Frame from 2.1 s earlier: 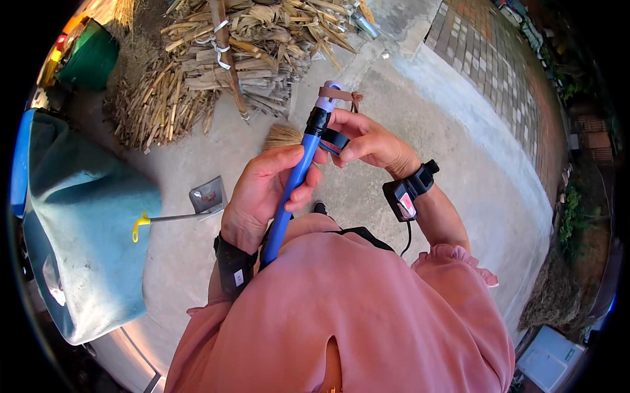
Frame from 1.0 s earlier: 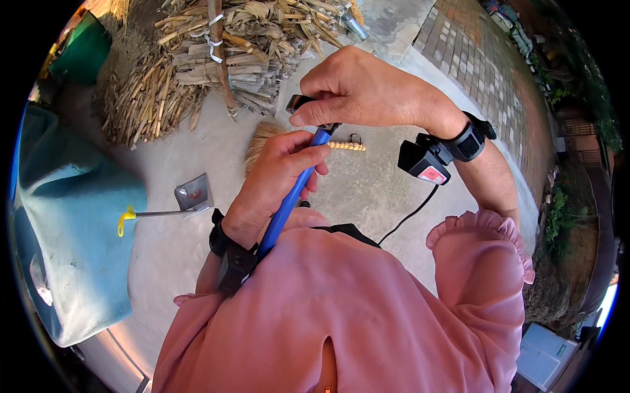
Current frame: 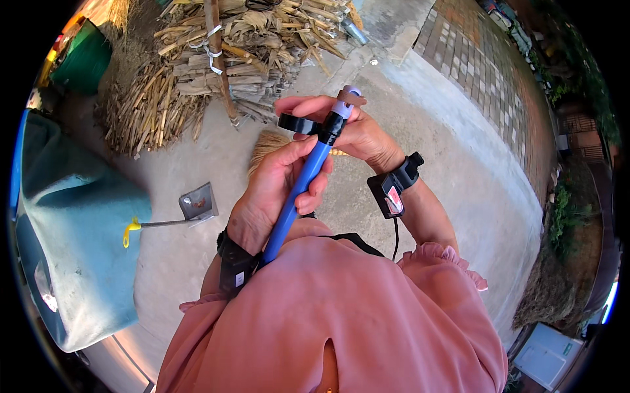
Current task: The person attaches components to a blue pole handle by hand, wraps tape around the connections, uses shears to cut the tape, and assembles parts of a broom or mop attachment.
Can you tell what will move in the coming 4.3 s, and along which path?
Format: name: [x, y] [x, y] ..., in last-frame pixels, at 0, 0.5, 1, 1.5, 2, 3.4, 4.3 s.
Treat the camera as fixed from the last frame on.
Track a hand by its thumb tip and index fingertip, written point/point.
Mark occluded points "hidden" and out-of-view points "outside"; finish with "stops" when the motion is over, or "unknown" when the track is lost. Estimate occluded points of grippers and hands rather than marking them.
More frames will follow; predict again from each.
blue-handled broom: [305, 179] [280, 180] [305, 179] [295, 178] [227, 143] [191, 104] [207, 95]
black tape roll: [297, 124] [325, 142] [368, 159] [359, 144] [280, 121] [214, 77] [233, 80]
black shears: hidden hidden hidden outside outside outside [261, 38]
left hand: [305, 135]/[327, 166] [282, 141]/[304, 161] [320, 145]/[328, 155] [304, 139]/[311, 128] [222, 113]/[238, 95] [207, 83]/[197, 76] [218, 75]/[217, 70]
right hand: [323, 135]/[300, 102] [334, 163]/[329, 157] [372, 185]/[375, 168] [367, 169]/[362, 154] [288, 138]/[279, 128] [279, 1]/outside [284, 48]/[255, 39]

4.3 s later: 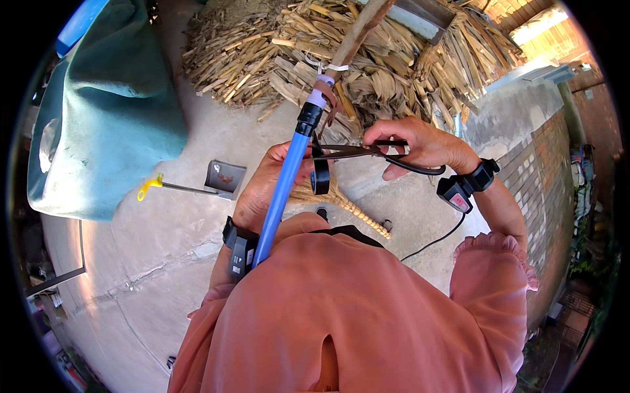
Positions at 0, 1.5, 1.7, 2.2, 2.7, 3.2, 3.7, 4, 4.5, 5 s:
blue-handled broom: [288, 172] [279, 162] [258, 161] [240, 162] [248, 157] [260, 165] [263, 170] [263, 170] [260, 175] [267, 166]
black tape roll: [321, 176] [307, 172] [254, 144] [217, 169] [221, 161] [230, 167] [240, 169] [248, 166] [255, 164] [253, 162]
black shears: [376, 151] [368, 151] [418, 101] [399, 64] [395, 74] stops
left hand: [310, 159]/[313, 147] [298, 155]/[304, 151] [268, 139]/[272, 136] [233, 146]/[228, 146] [238, 142]/[249, 137] [253, 148]/[275, 137] [260, 149]/[272, 121] [267, 152]/[274, 121] [271, 151]/[272, 125] [275, 148]/[278, 130]
right hand: [389, 182]/[371, 145] [381, 164]/[368, 141] [410, 115]/[410, 98] [399, 64]/[406, 55] [336, 109]/[328, 117] [301, 136]/[295, 143] [305, 143]/[305, 147] [290, 132]/[291, 136] [277, 124]/[275, 128] [299, 121]/[292, 117]

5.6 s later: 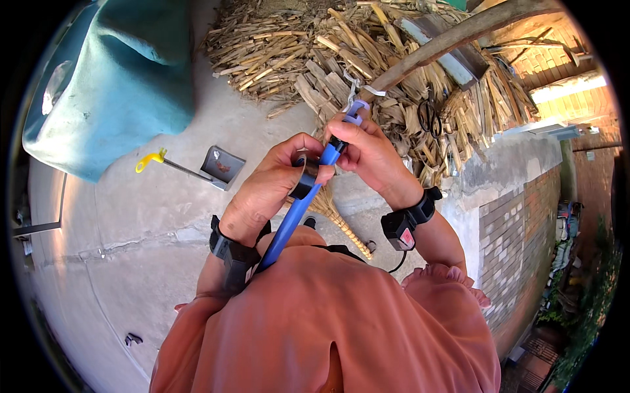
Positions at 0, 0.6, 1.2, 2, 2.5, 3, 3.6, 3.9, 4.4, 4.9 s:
blue-handled broom: [309, 191] [288, 195] [235, 225] [225, 149] [235, 144] [215, 157] [191, 157] [182, 160] stops
black tape roll: [305, 176] [270, 221] [234, 243] [141, 224] [144, 196] [154, 176] [170, 171] [174, 169] [178, 168] [180, 161]
left hand: [327, 168]/[321, 163] [293, 212]/[300, 199] [235, 241]/[245, 213] [137, 207]/[148, 210] [147, 179]/[155, 186] [155, 178]/[159, 175] [171, 166]/[179, 171] [173, 165]/[180, 170] [180, 164]/[182, 173] [179, 166]/[183, 173]
right hand: [335, 124]/[333, 135] [357, 174]/[351, 173] [243, 229]/[243, 215] [184, 162]/[186, 154] [206, 136]/[213, 133] [184, 143]/[189, 142] [163, 159]/[160, 154] [154, 170]/[152, 170] [147, 183]/[147, 182] [142, 179]/[141, 174]

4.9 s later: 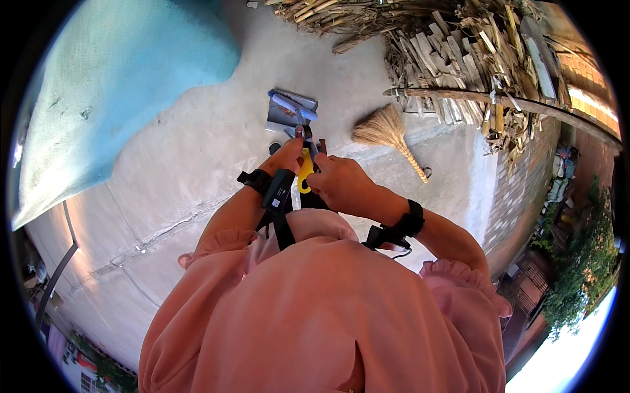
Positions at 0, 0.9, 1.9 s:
blue-handled broom: [303, 128] [317, 122] [317, 122]
black tape roll: [304, 134] [366, 201] [488, 228]
left hand: [307, 140]/[313, 148] [351, 214]/[351, 183] [480, 340]/[486, 347]
right hand: [322, 190]/[314, 183] [360, 227]/[351, 201] [493, 227]/[490, 222]

